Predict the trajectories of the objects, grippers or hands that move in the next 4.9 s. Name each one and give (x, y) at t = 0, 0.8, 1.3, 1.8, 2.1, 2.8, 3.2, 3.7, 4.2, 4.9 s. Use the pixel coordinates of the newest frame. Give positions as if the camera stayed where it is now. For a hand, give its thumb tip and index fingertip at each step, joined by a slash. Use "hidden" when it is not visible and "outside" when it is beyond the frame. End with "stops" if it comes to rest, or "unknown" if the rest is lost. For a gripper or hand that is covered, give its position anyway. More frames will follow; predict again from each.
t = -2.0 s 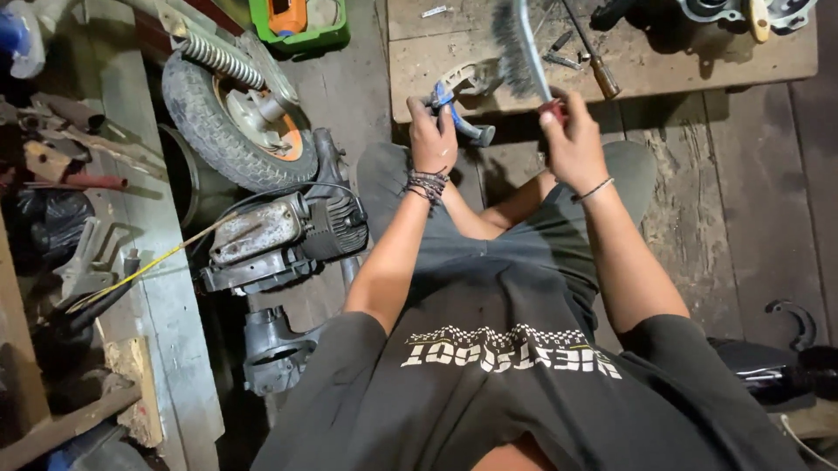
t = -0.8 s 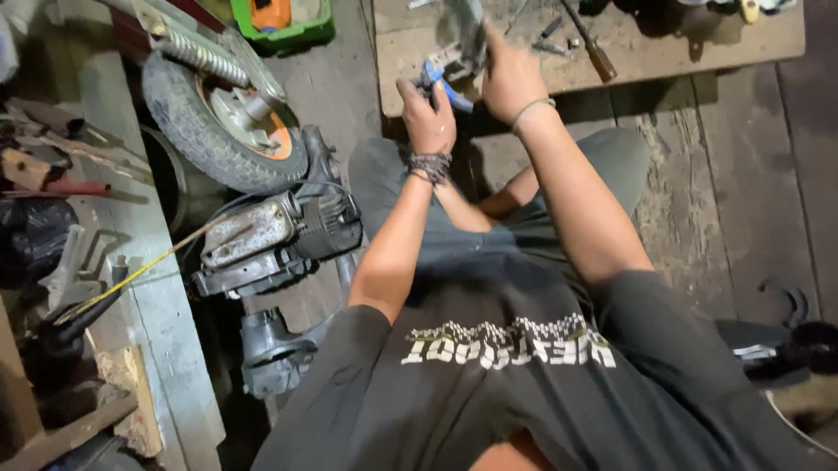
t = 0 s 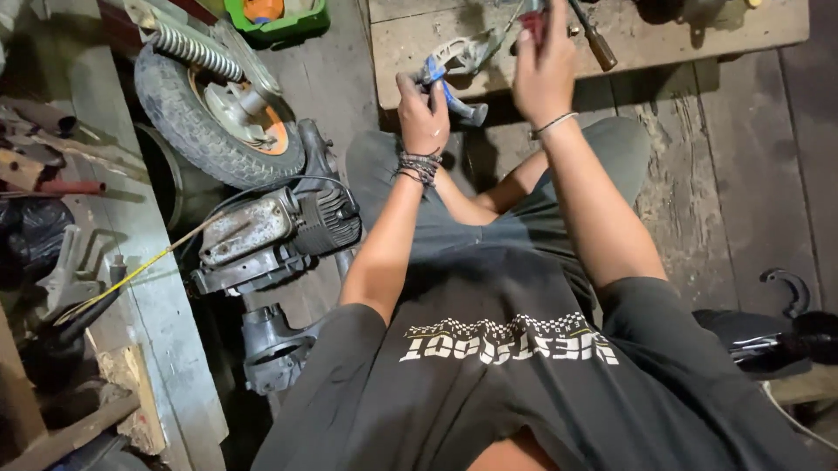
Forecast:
wire brush with red handle: (532, 16) (480, 35) outside (501, 1) outside (526, 2) (494, 15) (492, 18) outside (478, 19)
metal pedal lever with blue paint: (436, 67) (445, 78) (445, 67) (449, 75) (453, 78) (449, 83) (449, 86) (452, 86) (445, 80) (439, 65)
left hand: (438, 87)/(423, 76) (447, 96)/(431, 85) (451, 100)/(425, 86) (462, 95)/(424, 80) (462, 100)/(430, 83) (458, 105)/(432, 85) (457, 105)/(433, 85) (457, 110)/(438, 89) (455, 108)/(425, 90) (444, 98)/(422, 66)
right hand: (524, 40)/outside (514, 78)/(516, 45) (522, 45)/(536, 8) (502, 70)/(511, 34) (515, 58)/(525, 21) (523, 56)/(534, 38) (511, 77)/(513, 50) (508, 64)/(509, 41) (501, 55)/(502, 24) (511, 76)/(508, 47)

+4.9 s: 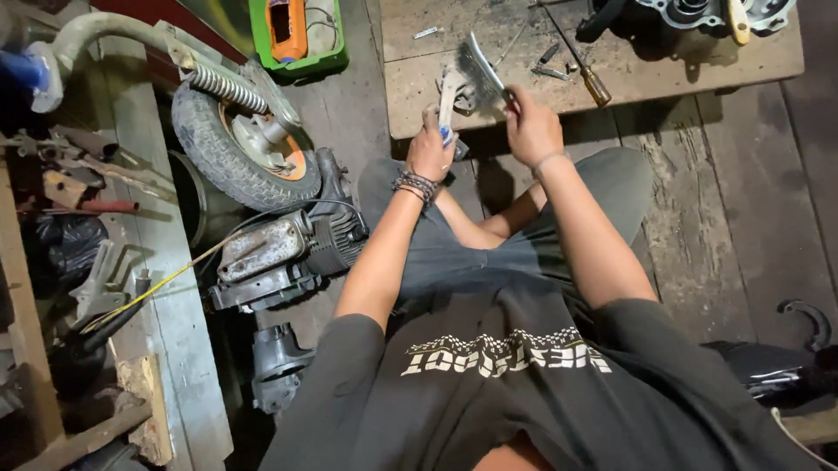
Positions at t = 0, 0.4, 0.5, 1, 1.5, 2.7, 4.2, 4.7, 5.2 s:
wire brush with red handle: (483, 68) (490, 84) (481, 77) (492, 91) (529, 58) (484, 94) (453, 62) (458, 57) (464, 54)
left hand: (452, 136)/(432, 108) (446, 139)/(428, 109) (448, 142)/(427, 112) (453, 146)/(434, 117) (451, 152)/(434, 114) (450, 146)/(434, 115) (450, 139)/(437, 106) (452, 134)/(435, 107) (452, 122)/(441, 87)
right hand: (513, 116)/(510, 92) (531, 115)/(518, 95) (520, 112)/(506, 86) (525, 125)/(513, 105) (544, 75)/(538, 41) (520, 125)/(498, 103) (492, 106)/(469, 75) (491, 108)/(478, 76) (500, 107)/(483, 72)

